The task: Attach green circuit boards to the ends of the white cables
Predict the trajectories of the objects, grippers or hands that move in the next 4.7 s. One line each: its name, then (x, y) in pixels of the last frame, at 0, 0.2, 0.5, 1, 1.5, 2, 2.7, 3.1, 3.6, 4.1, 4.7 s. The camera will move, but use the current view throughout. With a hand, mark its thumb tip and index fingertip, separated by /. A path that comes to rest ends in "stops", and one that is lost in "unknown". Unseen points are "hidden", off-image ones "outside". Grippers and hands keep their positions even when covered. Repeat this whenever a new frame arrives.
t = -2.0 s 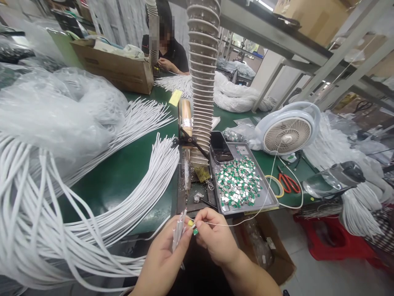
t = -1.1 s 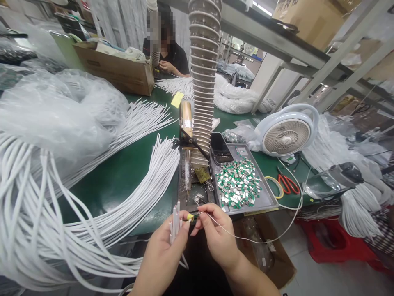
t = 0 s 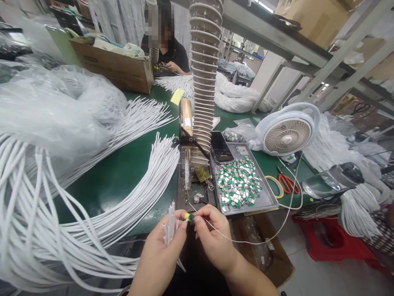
bunch of white cables: (171, 224) (170, 220) (168, 212) (168, 206) (167, 206) (168, 205) (168, 202) (168, 201) (168, 201) (168, 201) (172, 207)
small green circuit board: (191, 218) (192, 217) (192, 210) (191, 205) (191, 205) (191, 204) (191, 200) (191, 199) (191, 198) (191, 199) (193, 214)
small yellow connector holder: (187, 216) (186, 214) (185, 209) (186, 205) (186, 204) (186, 204) (186, 201) (186, 200) (186, 199) (187, 200) (188, 212)
thin silver solder wire: (239, 242) (240, 251) (252, 272) (236, 246) (236, 245) (237, 245) (236, 242) (236, 241) (236, 241) (236, 241) (241, 253)
right hand: (197, 219)/(194, 220) (203, 220)/(199, 215) (211, 222)/(210, 209) (206, 224)/(197, 220) (204, 223)/(196, 219) (205, 221)/(198, 217) (204, 218)/(196, 213) (205, 217)/(196, 212) (203, 216)/(196, 210) stops

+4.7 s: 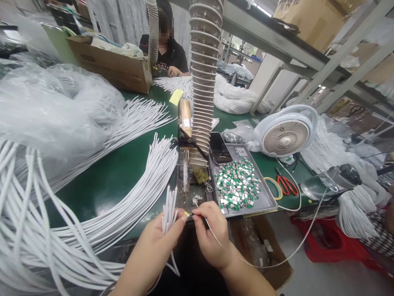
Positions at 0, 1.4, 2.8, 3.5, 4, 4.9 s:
bunch of white cables: (169, 210) (167, 203) (166, 201) (171, 225) (160, 221) (164, 217)
small green circuit board: (191, 216) (187, 201) (186, 198) (189, 219) hidden hidden
small yellow connector holder: (186, 215) (185, 206) (184, 202) (189, 230) (178, 227) (182, 225)
thin silver solder wire: (240, 257) (236, 235) (235, 237) (236, 252) (261, 258) (268, 240)
left hand: (187, 214)/(184, 220) (184, 207)/(178, 212) (183, 205)/(176, 208) (183, 229)/(182, 231) (173, 226)/(173, 227) (177, 220)/(179, 225)
right hand: (199, 219)/(194, 216) (202, 217)/(194, 213) (199, 215)/(190, 210) (200, 230)/(191, 225) (223, 213)/(216, 204) (225, 185)/(222, 186)

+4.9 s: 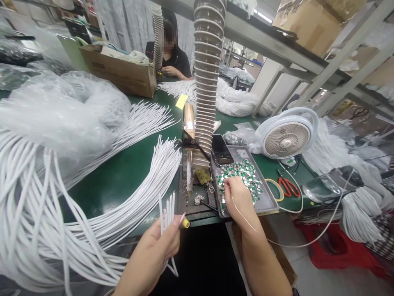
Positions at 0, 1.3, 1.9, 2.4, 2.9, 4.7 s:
bunch of white cables: (167, 215) (174, 219) (173, 219) (172, 209) (171, 208) (174, 200)
small green circuit board: hidden (193, 219) (192, 220) (191, 211) (191, 207) (193, 199)
small yellow connector holder: (185, 223) (189, 216) (188, 217) (186, 209) (187, 207) (188, 200)
thin silver solder wire: (269, 240) (240, 250) (240, 256) (239, 260) (235, 250) (236, 247)
left hand: (181, 218)/(182, 224) (187, 219)/(184, 219) (187, 218)/(178, 226) (187, 211)/(182, 212) (186, 209)/(181, 217) (188, 202)/(180, 210)
right hand: (227, 185)/(224, 187) (200, 221)/(195, 219) (199, 223)/(193, 218) (204, 229)/(196, 220) (203, 223)/(195, 216) (200, 216)/(194, 208)

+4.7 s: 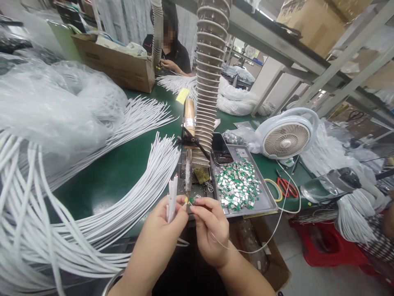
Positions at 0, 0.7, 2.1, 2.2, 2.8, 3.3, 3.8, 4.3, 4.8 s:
bunch of white cables: (172, 200) (174, 202) (172, 201) (171, 201) (173, 197) (172, 197) (171, 200) (172, 210) (173, 202)
small green circuit board: (191, 200) (192, 203) (187, 200) (187, 200) (186, 196) (186, 196) (187, 197) (187, 207) (187, 200)
small yellow connector holder: (186, 200) (187, 203) (184, 204) (184, 204) (185, 201) (184, 201) (184, 202) (184, 212) (184, 204)
thin silver solder wire: (236, 251) (238, 252) (235, 238) (235, 238) (235, 235) (235, 236) (235, 237) (235, 241) (235, 234)
left hand: (186, 203)/(177, 210) (187, 207)/(183, 205) (184, 210)/(180, 212) (184, 211)/(180, 213) (185, 206)/(178, 211) (186, 205)/(180, 209) (185, 208)/(180, 212) (184, 214)/(181, 216) (186, 208)/(181, 212)

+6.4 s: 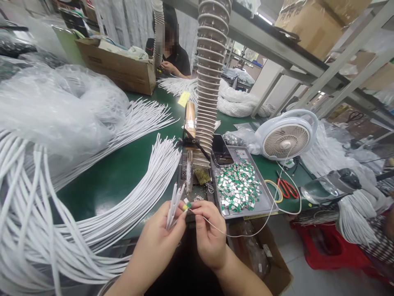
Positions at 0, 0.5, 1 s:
bunch of white cables: (174, 206) (166, 217) (173, 223)
small green circuit board: (188, 203) (191, 227) hidden
small yellow connector holder: (185, 208) (184, 220) (188, 231)
thin silver solder wire: (235, 236) (239, 255) (242, 259)
left hand: (185, 213)/(182, 214) (175, 224)/(179, 224) (180, 233)/(184, 231)
right hand: (200, 217)/(192, 215) (202, 238)/(195, 234) (210, 234)/(200, 230)

